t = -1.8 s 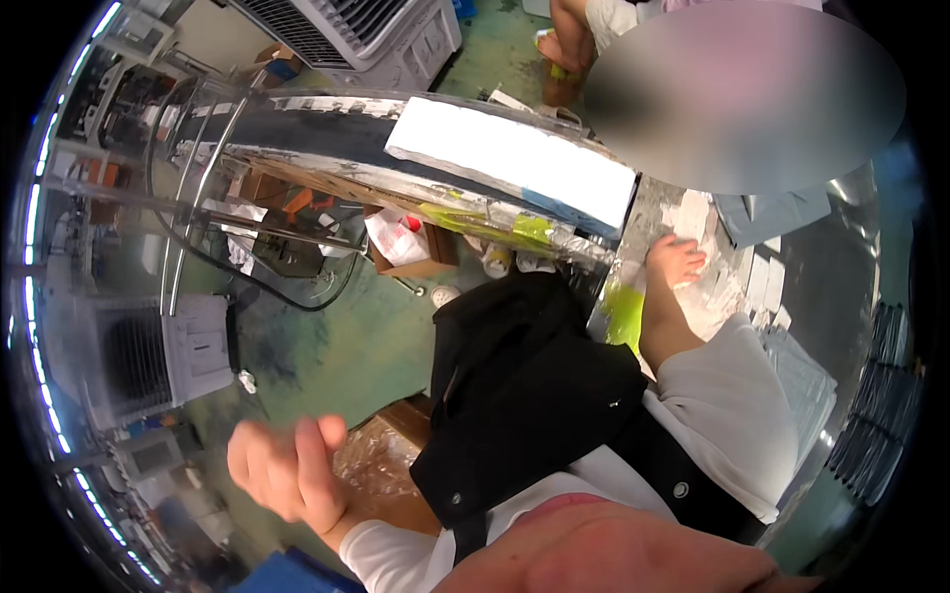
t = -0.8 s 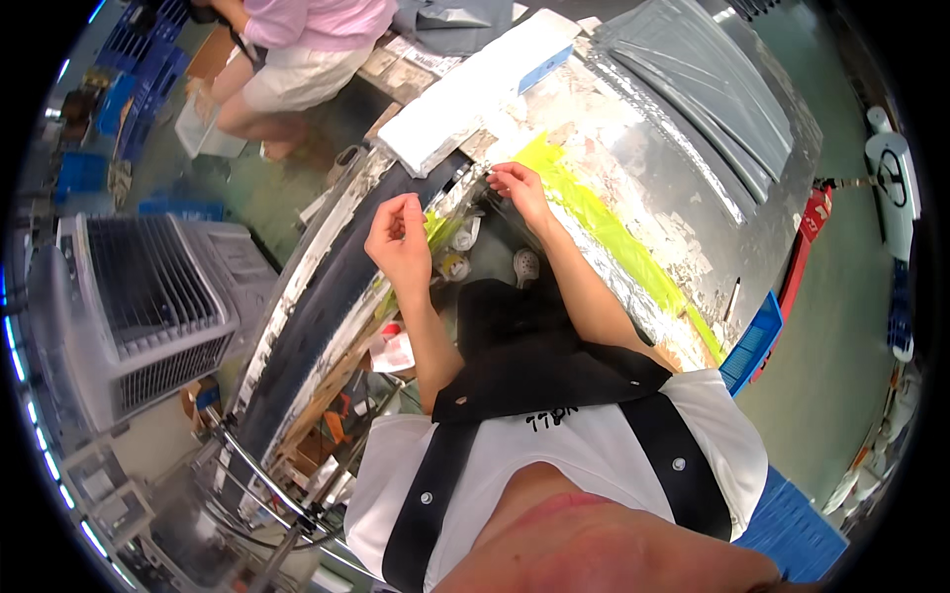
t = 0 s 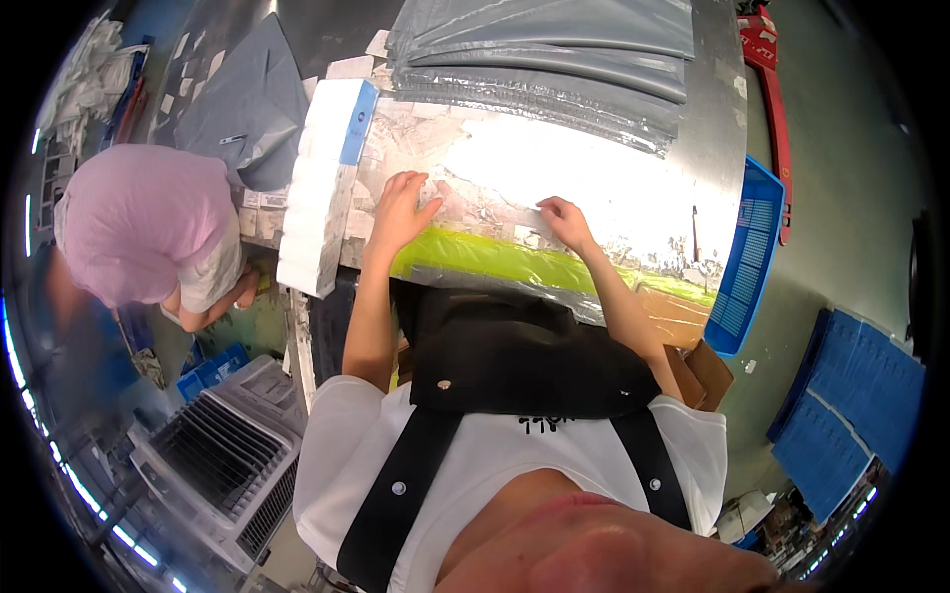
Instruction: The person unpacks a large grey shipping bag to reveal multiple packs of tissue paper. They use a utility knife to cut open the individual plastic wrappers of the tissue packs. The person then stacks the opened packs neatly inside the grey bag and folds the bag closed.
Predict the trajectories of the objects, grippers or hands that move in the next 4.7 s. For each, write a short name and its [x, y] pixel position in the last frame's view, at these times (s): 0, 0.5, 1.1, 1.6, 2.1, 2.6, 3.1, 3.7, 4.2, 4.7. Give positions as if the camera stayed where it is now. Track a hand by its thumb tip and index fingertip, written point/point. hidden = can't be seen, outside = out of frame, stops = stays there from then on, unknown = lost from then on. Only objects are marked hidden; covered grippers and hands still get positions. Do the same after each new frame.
grey plastic shipping bag: [542, 37] [536, 12] [547, 25] [559, 35] [559, 41] [559, 37] [566, 36] [544, 62] [555, 53] [656, 102]
white and blue tissue pack: [327, 185] [327, 185] [327, 185] [327, 185] [327, 185] [327, 185] [327, 185] [327, 188] [344, 172] [556, 100]
left hand: [436, 202]/[424, 179] [515, 54]/[507, 48] [527, 35]/[519, 35] [538, 29]/[533, 21] [545, 25]/[540, 19] [545, 21]/[543, 14] [555, 114]/[564, 111] [393, 124]/[361, 97] [347, 165]/[312, 122] [587, 129]/[545, 40]
right hand: [545, 212]/[542, 206] [598, 65]/[602, 63] [581, 90]/[600, 97] [582, 117]/[595, 115] [629, 107]/[641, 112] [637, 115]/[640, 125] [701, 142]/[683, 137] [690, 160]/[694, 162] [674, 156]/[691, 158] [669, 158]/[684, 154]

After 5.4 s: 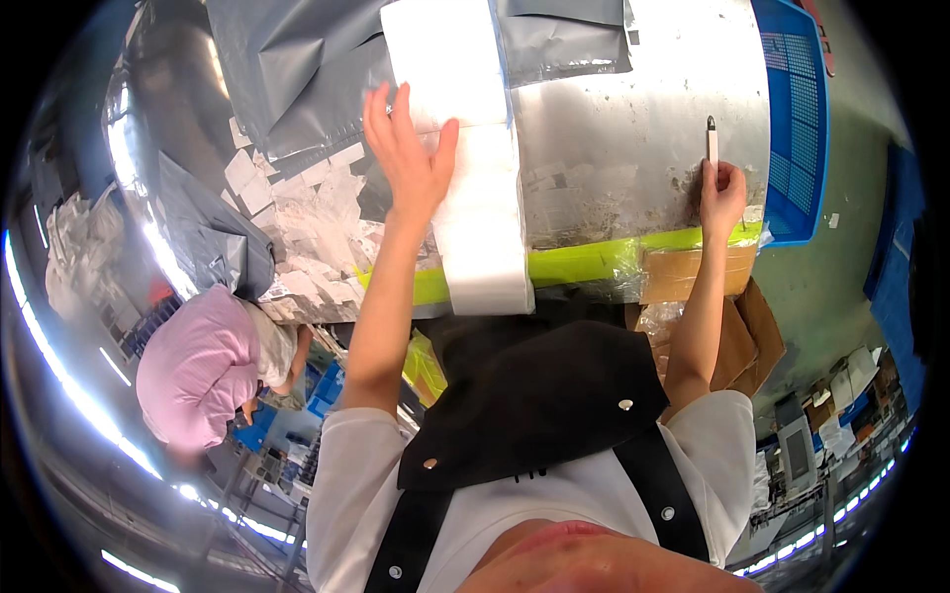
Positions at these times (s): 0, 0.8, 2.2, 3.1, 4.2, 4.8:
white and blue tissue pack: [468, 148] [465, 202] [434, 222] [440, 218] [569, 281] [578, 300]
slim utility knife: [711, 150] [592, 137] [504, 204] [473, 218] [649, 286] [640, 292]
left hand: [458, 124]/[408, 89] [449, 13]/[431, 1] [351, 107]/[373, 112] [360, 114]/[382, 120] [565, 249]/[570, 217] [600, 270]/[614, 243]
right hand: [707, 162]/[719, 164] [603, 156]/[590, 140] [508, 203]/[494, 216] [480, 215]/[465, 226] [661, 299]/[650, 294] [641, 294]/[649, 304]

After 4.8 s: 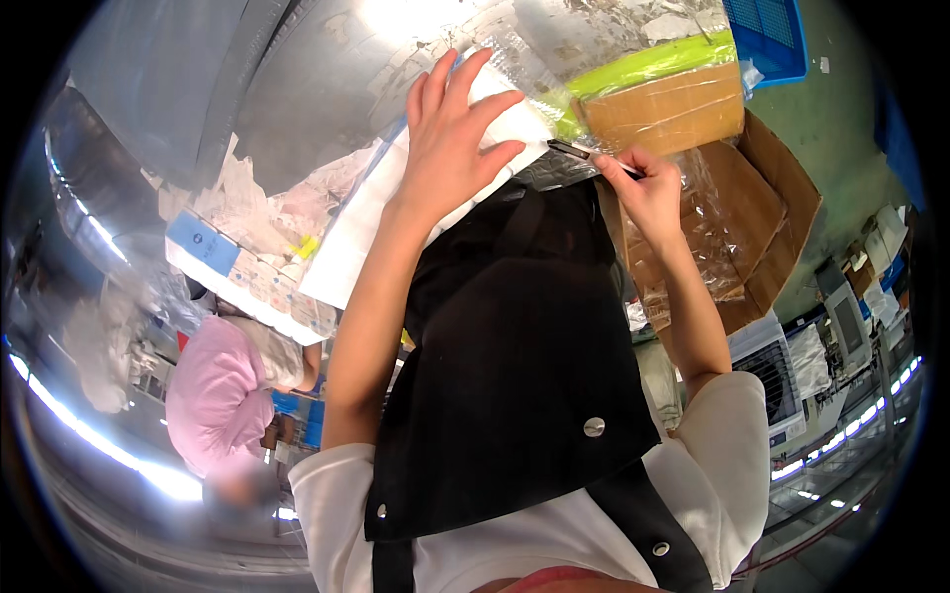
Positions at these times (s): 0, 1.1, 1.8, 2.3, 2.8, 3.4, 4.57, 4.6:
white and blue tissue pack: [416, 185] [413, 201] [415, 204] [416, 202] [416, 203] [417, 204] [432, 164] [432, 166]
slim utility knife: [594, 159] [595, 171] [579, 163] [585, 160] [587, 166] [580, 159] [623, 85] [619, 85]
right hand: [596, 162]/[616, 173] [589, 154]/[617, 155] [559, 139]/[585, 159] [561, 141]/[582, 135] [564, 140]/[594, 135] [555, 140]/[578, 146] [637, 84]/[636, 65] [637, 85]/[636, 67]

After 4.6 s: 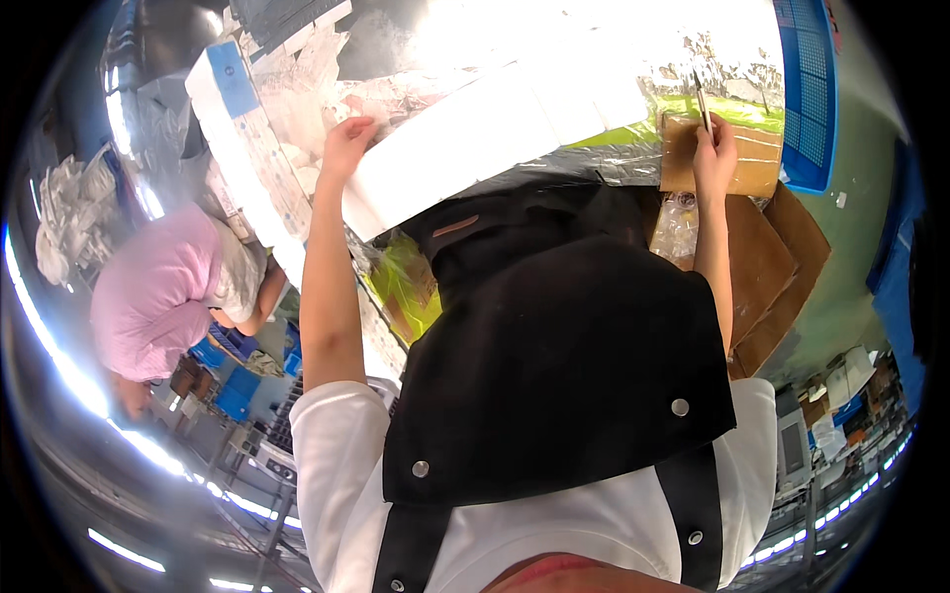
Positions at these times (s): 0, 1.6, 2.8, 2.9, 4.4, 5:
grey plastic shipping bag: [282, 18] [282, 18] [282, 18] [282, 18] outside outside
white and blue tissue pack: [497, 133] [485, 130] [428, 53] [470, 50] [590, 5] outside
slim utility knife: [704, 108] [625, 135] [637, 103] stops
left hand: [373, 125]/[374, 121] [404, 138]/[395, 139] [387, 65]/[385, 36] [449, 102]/[425, 29] unknown
right hand: [704, 128]/[706, 116] [637, 115]/[621, 122] [485, 23]/[462, 26] [516, 37]/[494, 27] [597, 20]/[581, 6] [664, 54]/[631, 7]

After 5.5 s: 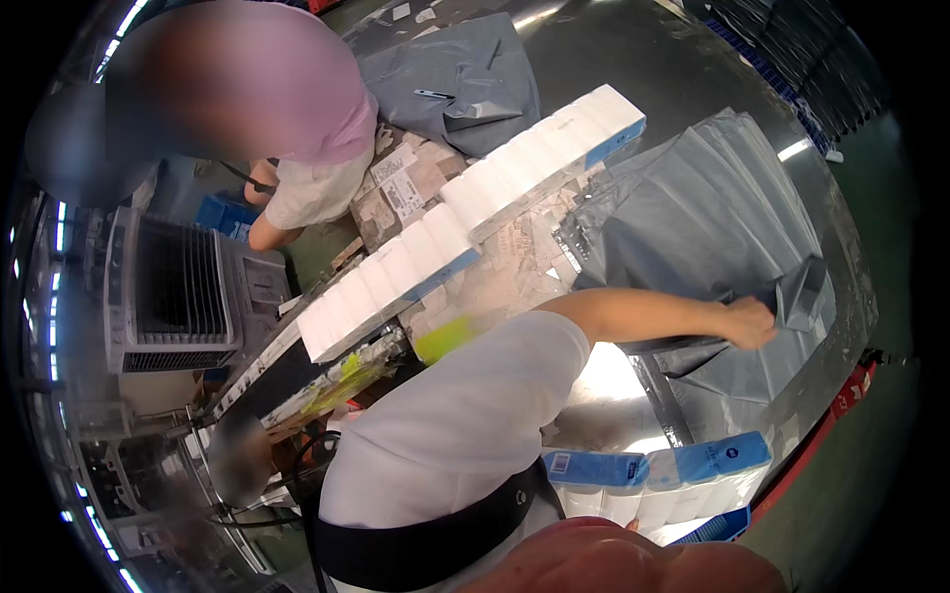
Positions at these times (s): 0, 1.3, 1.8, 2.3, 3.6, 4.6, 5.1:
grey plastic shipping bag: [712, 274] [541, 414] stops
white and blue tissue pack: [661, 482] [603, 382] [631, 401] [610, 409] [575, 463] stops
white and blue tissue pack: [389, 282] [389, 282] [389, 282] [458, 231] [557, 361] [541, 379] [524, 386]
left hand: [768, 337]/[749, 335] [593, 392]/[595, 346] [578, 360]/[584, 339] [393, 311]/[387, 251] [499, 346]/[505, 340] [493, 400]/[508, 355] [474, 383]/[500, 365]
right hand: [633, 508]/[645, 496] [704, 427]/[716, 430] [638, 447]/[647, 445] [561, 409]/[621, 432] [575, 462]/[616, 463] [589, 498]/[597, 524] [593, 509]/[589, 514]

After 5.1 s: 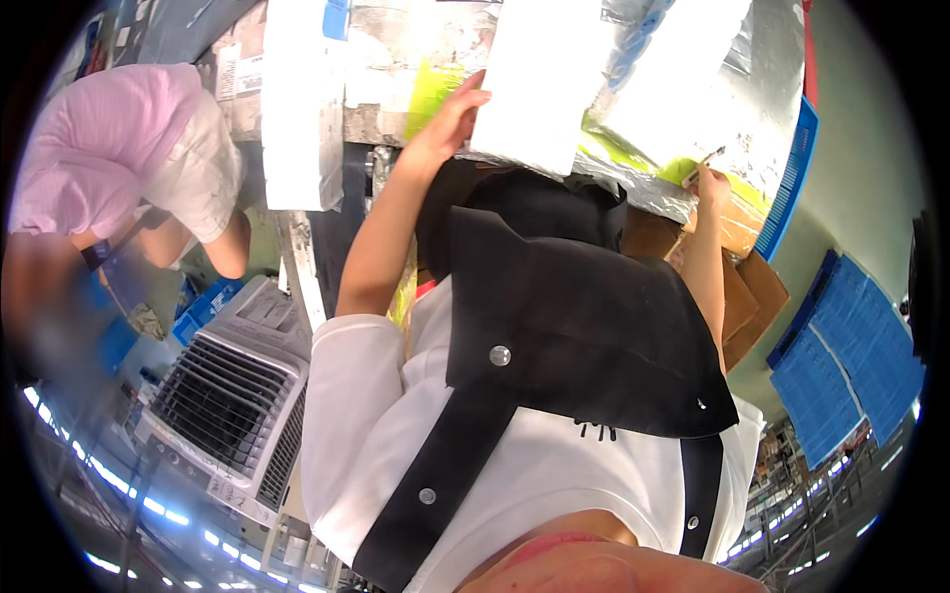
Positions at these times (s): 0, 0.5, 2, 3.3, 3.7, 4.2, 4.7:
white and blue tissue pack: [537, 74] [465, 56] [505, 45] [494, 61] [521, 72] [538, 73] [453, 72]
slim utility knife: [704, 166] [702, 159] [702, 172] [717, 151] [592, 110] [591, 114] [501, 103]
left hand: [490, 95]/[495, 73] [421, 78]/[466, 67] [490, 117]/[443, 51] [455, 89]/[433, 52] [485, 118]/[496, 107] [503, 124]/[503, 112] [414, 120]/[414, 111]
right hand: [700, 162]/[700, 171] [693, 166]/[696, 172] [702, 168]/[699, 175] [722, 146]/[714, 144] [600, 89]/[588, 87] [594, 109]/[585, 110] [519, 130]/[512, 113]

